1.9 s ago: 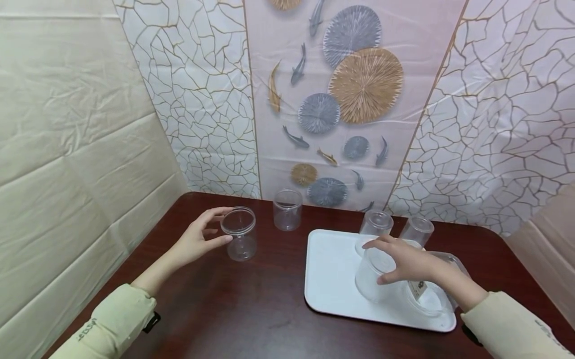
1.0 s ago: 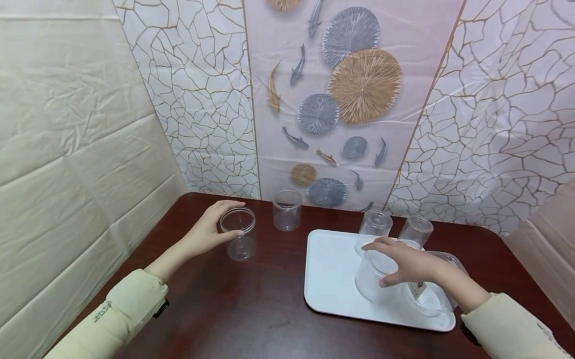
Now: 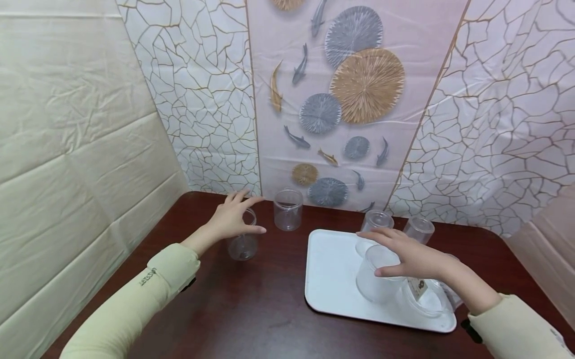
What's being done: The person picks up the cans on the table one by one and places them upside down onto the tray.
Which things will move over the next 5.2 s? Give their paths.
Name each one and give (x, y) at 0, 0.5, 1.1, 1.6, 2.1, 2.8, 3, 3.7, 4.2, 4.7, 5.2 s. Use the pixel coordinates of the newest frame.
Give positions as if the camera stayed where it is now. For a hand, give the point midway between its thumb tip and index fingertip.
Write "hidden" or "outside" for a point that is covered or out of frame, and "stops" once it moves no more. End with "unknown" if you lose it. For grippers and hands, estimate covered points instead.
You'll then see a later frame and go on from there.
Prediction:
tall clear plastic jar: (242, 236) (242, 236) (242, 236) (238, 238) (236, 237) (256, 225) (263, 220) (286, 191) (290, 187) (297, 195) (306, 204)
left hand: (271, 213) (264, 226) (261, 228) (255, 231) (253, 228) (266, 215) (271, 211) (281, 185) (283, 182) (289, 189) (296, 197)
right hand: (370, 252) (367, 250) (361, 253) (358, 258) (358, 258) (357, 244) (358, 241) (371, 209) (375, 197) (372, 195) (365, 198)

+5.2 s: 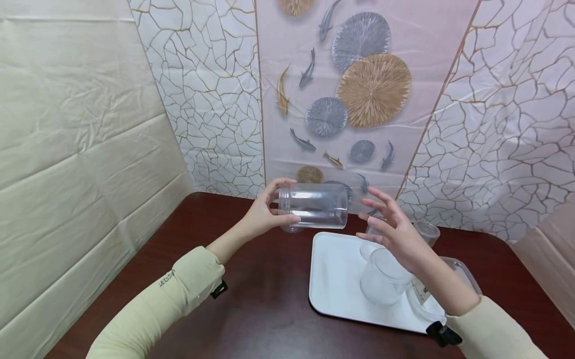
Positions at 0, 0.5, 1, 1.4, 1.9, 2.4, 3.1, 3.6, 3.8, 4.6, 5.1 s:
tall clear plastic jar: (314, 205) (323, 215) (329, 221) (334, 222) (334, 222) (337, 220) (332, 224) (331, 224) (332, 224) (333, 221) (336, 225)
left hand: (302, 199) (311, 211) (317, 216) (321, 218) (319, 218) (307, 216) (295, 232) (273, 246) (268, 245) (260, 253) (261, 258)
right hand: (372, 200) (368, 201) (362, 207) (361, 213) (362, 211) (364, 209) (355, 212) (352, 211) (350, 210) (343, 207) (341, 213)

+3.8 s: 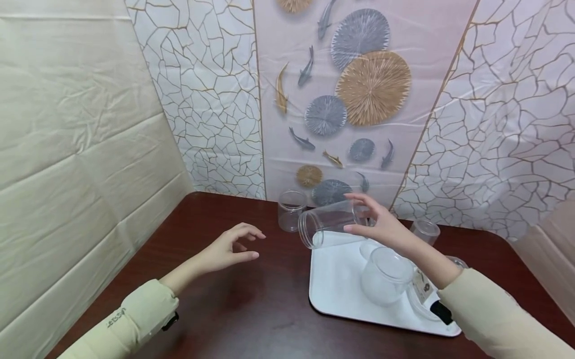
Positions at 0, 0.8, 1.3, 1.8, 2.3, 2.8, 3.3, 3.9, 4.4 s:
tall clear plastic jar: (332, 223) (332, 220) (335, 224) (337, 234) stops
left hand: (267, 245) (259, 253) (261, 258) (259, 261) (260, 265) stops
right hand: (350, 209) (342, 207) (340, 213) (338, 219) (335, 221) (332, 223) (331, 222) (329, 222) (339, 217)

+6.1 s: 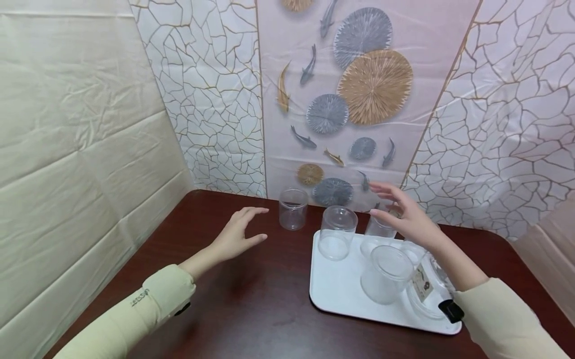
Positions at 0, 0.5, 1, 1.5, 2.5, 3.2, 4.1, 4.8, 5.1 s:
short clear plastic jar: (293, 209) (293, 209) (293, 209) (293, 209) (293, 209) (293, 210) (293, 208) (288, 205) (282, 203)
left hand: (274, 223) (289, 214) (298, 202) (308, 197) (318, 198) (311, 200) (309, 203) (298, 205) (290, 202)
right hand: (374, 197) (383, 208) (383, 212) (383, 215) stops

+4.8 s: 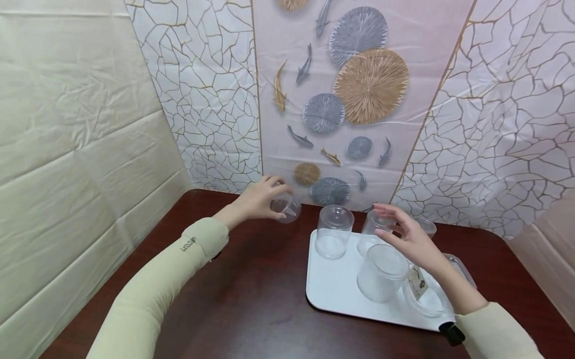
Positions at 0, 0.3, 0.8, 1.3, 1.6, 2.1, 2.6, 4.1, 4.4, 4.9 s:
short clear plastic jar: (284, 204) (278, 202) (277, 199) (280, 195) (287, 192) (298, 195) (311, 208) (326, 228) (325, 232) (323, 239)
left hand: (295, 204) (287, 202) (280, 194) (274, 185) (276, 184) (283, 185) (295, 196) (307, 219) (308, 225) (307, 241)
right hand: (379, 217) (378, 217) (381, 214) (379, 214) (377, 213) (373, 210) (358, 213) (351, 218) (350, 219) (344, 223)

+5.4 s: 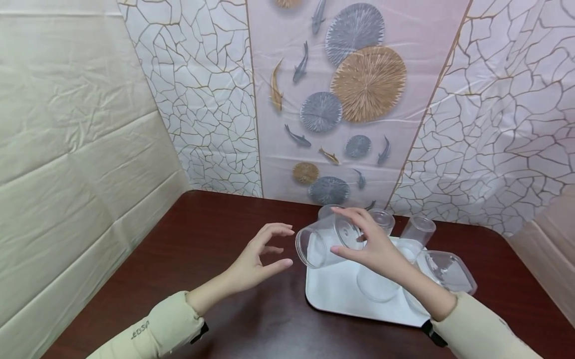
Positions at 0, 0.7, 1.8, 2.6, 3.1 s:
short clear plastic jar: (326, 240) (332, 251) (332, 269) stops
left hand: (298, 247) (292, 258) (282, 258) (281, 260) (278, 253)
right hand: (337, 228) (332, 236) (327, 258) (326, 260) (347, 243)

